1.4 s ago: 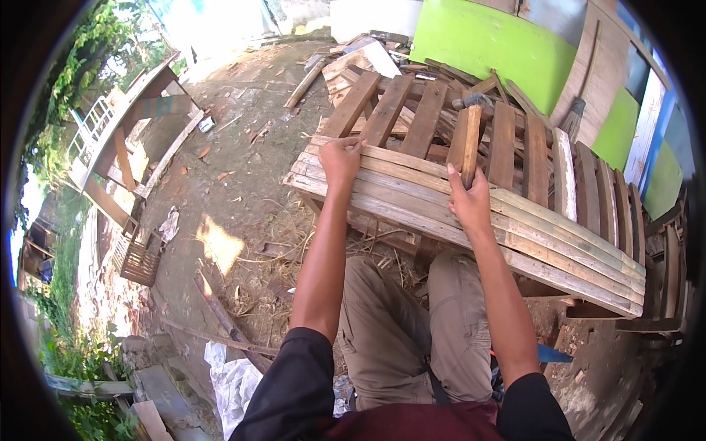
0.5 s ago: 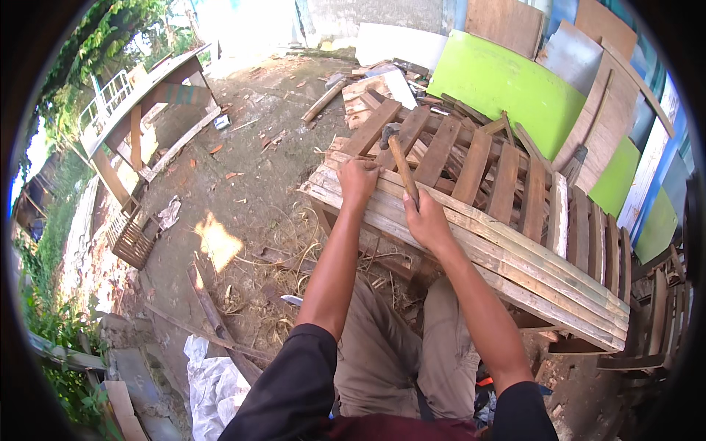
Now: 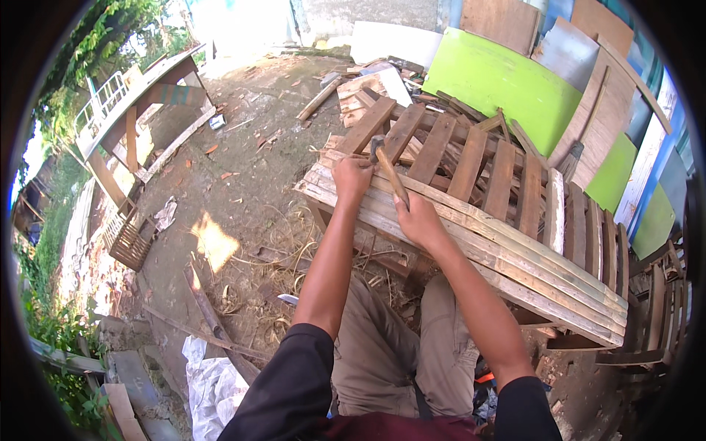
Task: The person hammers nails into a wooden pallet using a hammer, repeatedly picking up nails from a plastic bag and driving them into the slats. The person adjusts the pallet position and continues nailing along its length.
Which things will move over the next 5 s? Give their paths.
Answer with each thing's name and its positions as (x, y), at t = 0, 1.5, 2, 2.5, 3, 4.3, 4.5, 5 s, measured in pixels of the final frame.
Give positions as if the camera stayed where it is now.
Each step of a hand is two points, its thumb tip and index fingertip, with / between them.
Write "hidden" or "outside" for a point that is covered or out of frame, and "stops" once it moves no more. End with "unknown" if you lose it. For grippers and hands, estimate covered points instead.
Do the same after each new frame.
claw hammer with wooden handle: (388, 171) (392, 156) (389, 153) (393, 150) (399, 160) (481, 436) (463, 433) (465, 430)
left hand: (376, 167)/(371, 163) (361, 174)/(359, 160) (362, 174)/(360, 160) (364, 176)/(361, 161) (365, 177)/(361, 160) (516, 419)/(511, 416) (511, 423)/(508, 418) (480, 406)/(477, 398)
right hand: (396, 195)/(403, 204) (397, 188)/(406, 198) (395, 191)/(405, 198) (398, 185)/(407, 198) (400, 194)/(408, 207) (469, 439)/outside (452, 436)/(447, 440) (453, 413)/(455, 415)

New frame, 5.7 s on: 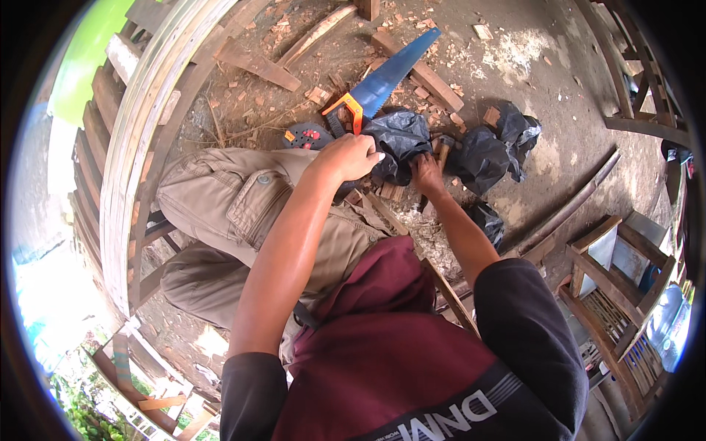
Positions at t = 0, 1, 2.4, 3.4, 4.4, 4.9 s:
claw hammer with wooden handle: (441, 161) (434, 174) (96, 206) (83, 232) (77, 255) (82, 259)
small metal nail: hidden hidden (107, 259) (105, 229) stops
left hand: (380, 158)/(368, 158) (389, 161)/(397, 143) (106, 258)/(105, 254) (103, 231)/(104, 230) stops
right hand: (413, 162)/(418, 156) (427, 138)/(435, 145) (135, 220)/(135, 201) (106, 223)/(112, 213) (99, 240)/(103, 223) (102, 241)/(106, 225)

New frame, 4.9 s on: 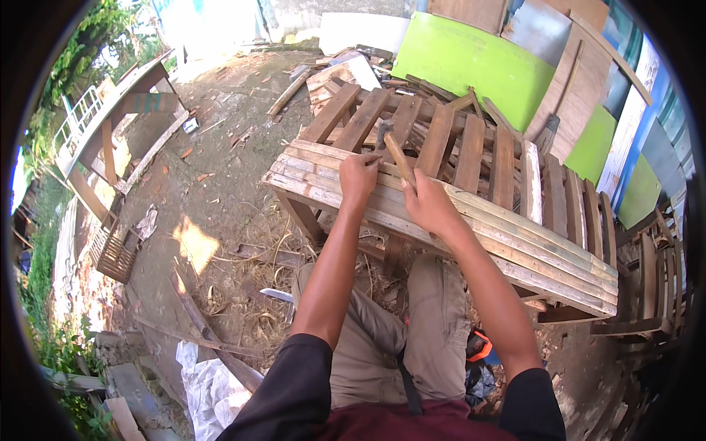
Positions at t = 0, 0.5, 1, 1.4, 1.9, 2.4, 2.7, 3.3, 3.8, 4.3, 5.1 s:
claw hammer with wooden handle: (398, 158) (399, 153) (400, 149) (399, 150) (403, 145) (398, 154) (399, 157) (397, 149) (398, 158) (411, 143) (401, 139)
left hand: (381, 160)/(378, 155) (380, 160)/(377, 156) (381, 163)/(377, 158) (380, 162)/(376, 157) (382, 164)/(378, 159) (382, 165)/(377, 160) (383, 165)/(379, 158) (383, 165)/(379, 159) (384, 165)/(380, 159) (384, 164)/(380, 158) (365, 165)/(366, 156)
right hand: (404, 183)/(412, 186) (405, 181)/(413, 184) (404, 180)/(412, 182) (403, 178)/(411, 182) (405, 178)/(413, 180) (406, 181)/(414, 183) (407, 176)/(415, 181) (405, 176)/(415, 182) (401, 172)/(412, 180) (410, 173)/(418, 187) (408, 157)/(416, 172)

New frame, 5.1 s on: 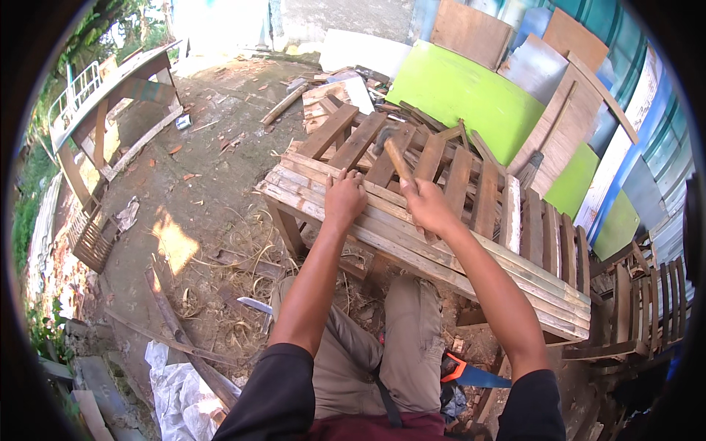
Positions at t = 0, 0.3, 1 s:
claw hammer with wooden handle: (398, 163) (405, 168) (399, 178)
right hand: (403, 181)/(408, 196) (411, 183)/(409, 199) (412, 194)/(407, 213)

